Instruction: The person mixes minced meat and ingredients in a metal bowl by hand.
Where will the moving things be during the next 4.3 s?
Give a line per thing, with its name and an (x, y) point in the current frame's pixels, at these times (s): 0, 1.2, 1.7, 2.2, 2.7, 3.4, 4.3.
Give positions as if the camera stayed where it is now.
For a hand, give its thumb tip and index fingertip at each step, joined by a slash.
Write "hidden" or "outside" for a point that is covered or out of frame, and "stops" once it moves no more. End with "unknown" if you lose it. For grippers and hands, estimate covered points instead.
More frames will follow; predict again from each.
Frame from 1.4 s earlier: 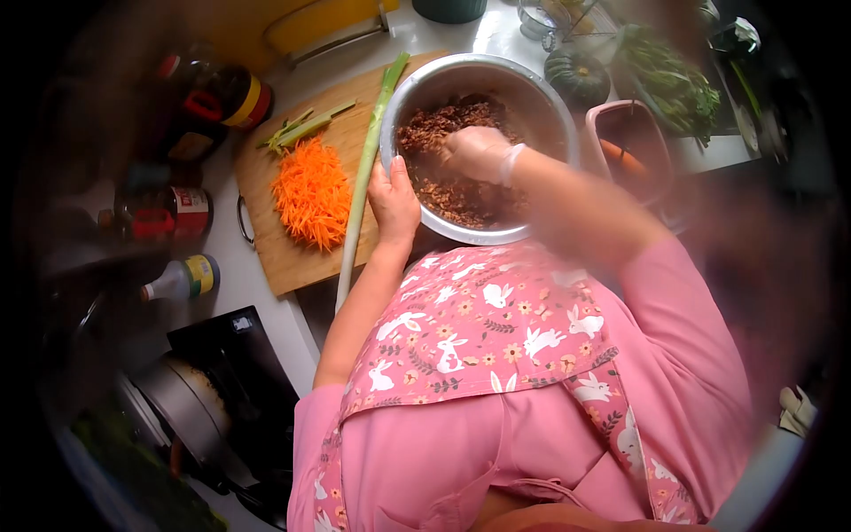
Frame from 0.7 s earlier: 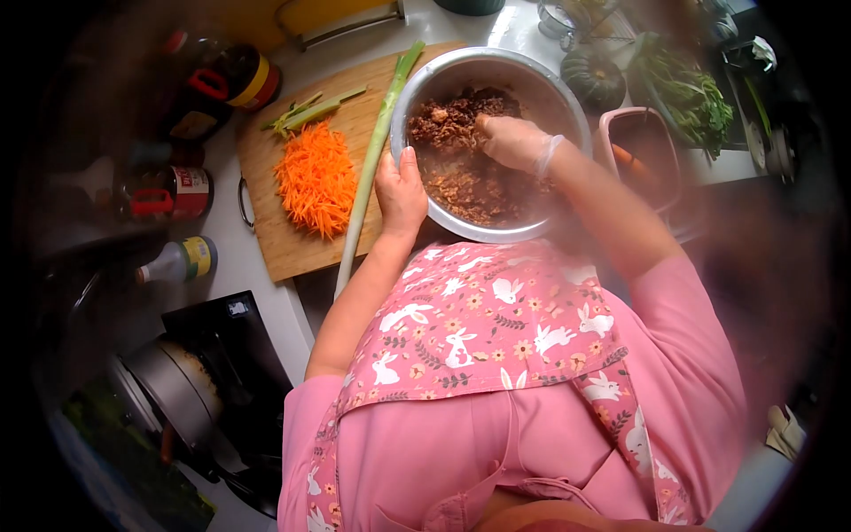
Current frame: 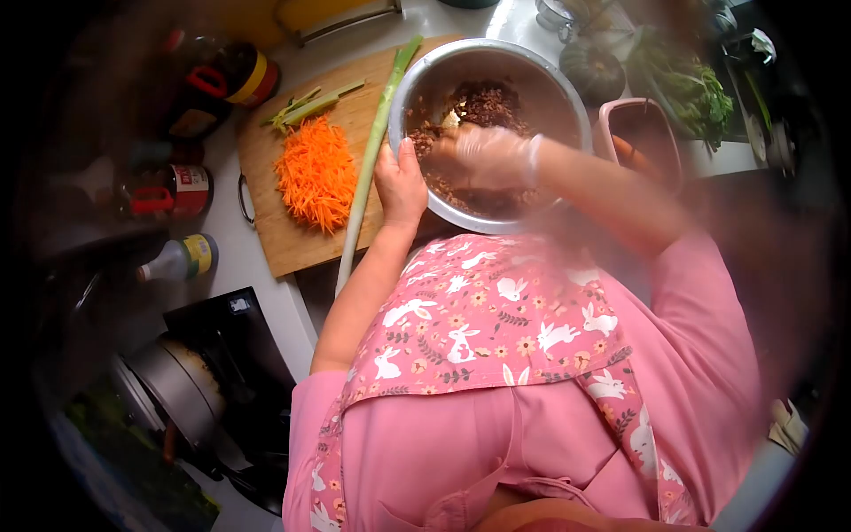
minced meat mixture: (476, 138) (473, 160) (476, 153) (472, 145) (473, 144) (467, 134) (474, 127)
right hand: (457, 168)/(448, 150) (427, 117)/(427, 113) (506, 161)/(481, 153) (480, 183)/(458, 173) (507, 165)/(510, 143) (475, 170)/(453, 147) (451, 154)/(441, 135)

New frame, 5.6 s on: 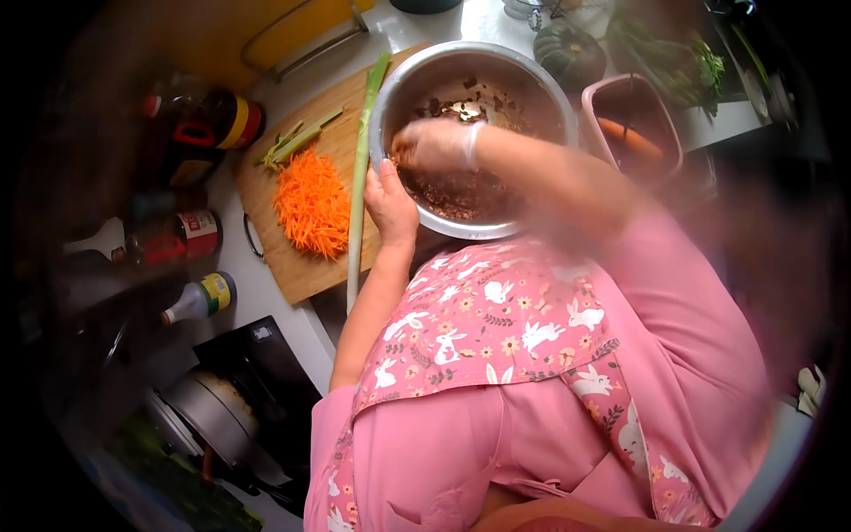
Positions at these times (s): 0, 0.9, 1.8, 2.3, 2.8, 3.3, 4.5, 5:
minced meat mixture: (463, 173) (467, 144) (462, 156) (462, 148) (464, 143) (466, 143) (469, 150) (464, 165)
right hand: (410, 159)/(408, 150) (457, 182)/(437, 177) (503, 160)/(472, 152) (481, 185)/(453, 163) (459, 186)/(434, 174) (446, 175)/(432, 162) (481, 184)/(478, 178) (491, 182)/(476, 177)

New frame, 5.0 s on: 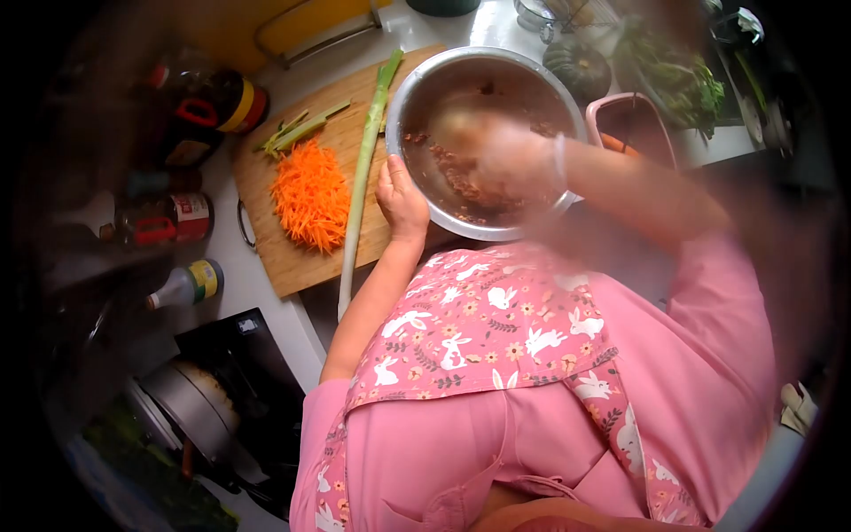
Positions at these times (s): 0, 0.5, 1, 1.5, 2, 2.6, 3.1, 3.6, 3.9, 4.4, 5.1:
minced meat mixture: (469, 168) (497, 179) (469, 174) (465, 157) (471, 149) (476, 148) (479, 151) (475, 147) (477, 147) (476, 161) (491, 149)
left hand: (392, 154)/(410, 165) (397, 151)/(412, 163) (396, 153)/(410, 165) (398, 155)/(408, 165) (401, 150)/(416, 154) (398, 148)/(412, 162) (402, 147)/(414, 163) stops
right hand: (496, 186)/(480, 180) (464, 137)/(462, 129) (458, 174)/(457, 136) (477, 193)/(452, 171) (490, 176)/(469, 157) (501, 196)/(479, 190) (503, 183)/(482, 162) (466, 169)/(458, 153) (453, 165)/(445, 150) (463, 141)/(443, 129) (478, 178)/(454, 165)

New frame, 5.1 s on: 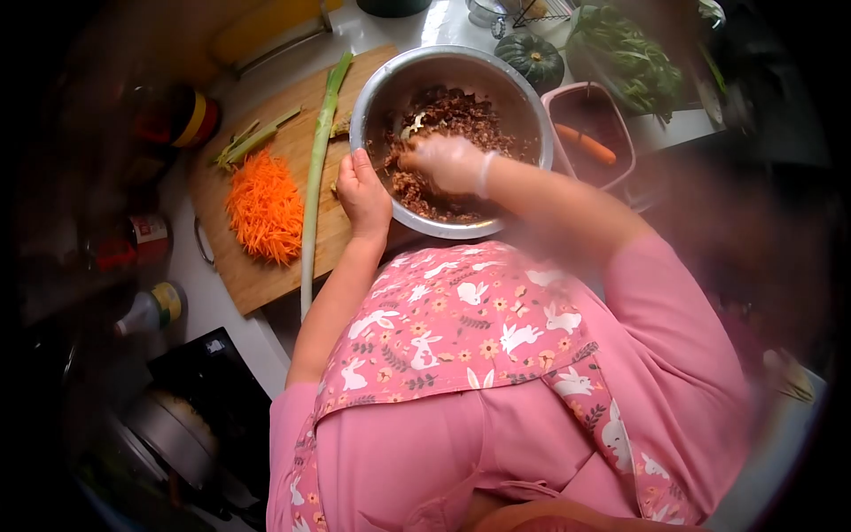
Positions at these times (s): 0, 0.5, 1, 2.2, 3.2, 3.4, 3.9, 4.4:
minced meat mixture: (444, 146) (437, 153) (443, 140) (431, 156) (437, 154) (425, 153) (431, 153) (441, 151)
right hand: (432, 177)/(407, 165) (440, 168)/(423, 163) (423, 207)/(416, 201) (449, 165)/(433, 152) (470, 195)/(464, 193) (442, 172)/(428, 152) (471, 173)/(453, 145) (423, 163)/(405, 140)

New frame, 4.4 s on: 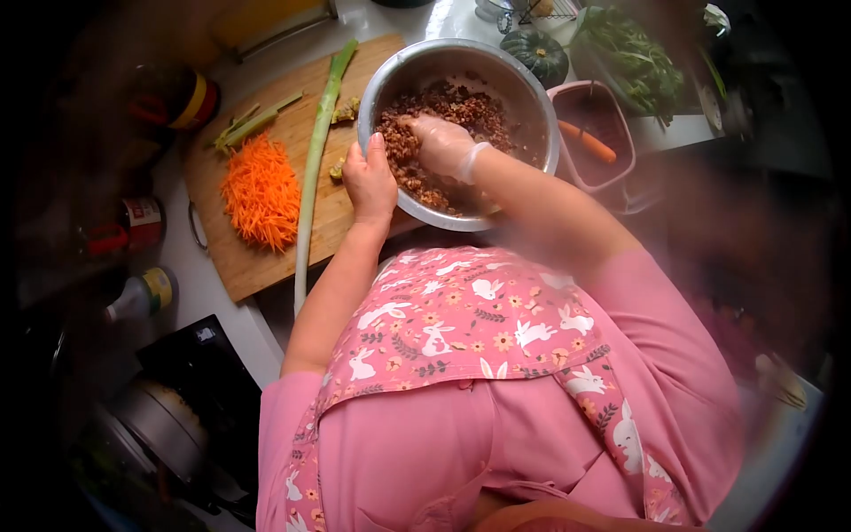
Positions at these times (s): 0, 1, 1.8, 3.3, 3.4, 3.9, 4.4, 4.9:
minced meat mixture: (443, 141) (450, 169) (418, 143) (447, 138) (446, 135) (441, 144) (435, 146) (446, 147)
right hand: (424, 151)/(407, 128) (418, 146)/(407, 133) (419, 169)/(407, 145) (497, 159)/(484, 143) (476, 160)/(464, 148) (457, 139)/(449, 121) (433, 127)/(418, 111) (473, 120)/(453, 105)

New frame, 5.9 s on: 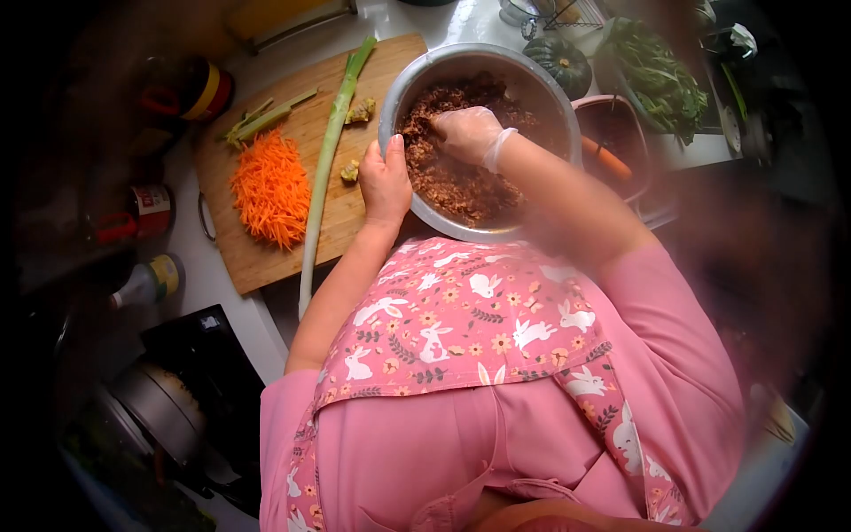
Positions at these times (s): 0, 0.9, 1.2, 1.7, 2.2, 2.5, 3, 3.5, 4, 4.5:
right hand: (438, 138)/(441, 133) (463, 126)/(462, 124) (461, 126)/(460, 123) (462, 120)/(460, 122) (466, 121)/(462, 125) (468, 121)/(462, 123) (467, 121)/(456, 118) (473, 120)/(459, 119) (440, 129)/(440, 118) (428, 128)/(435, 121)

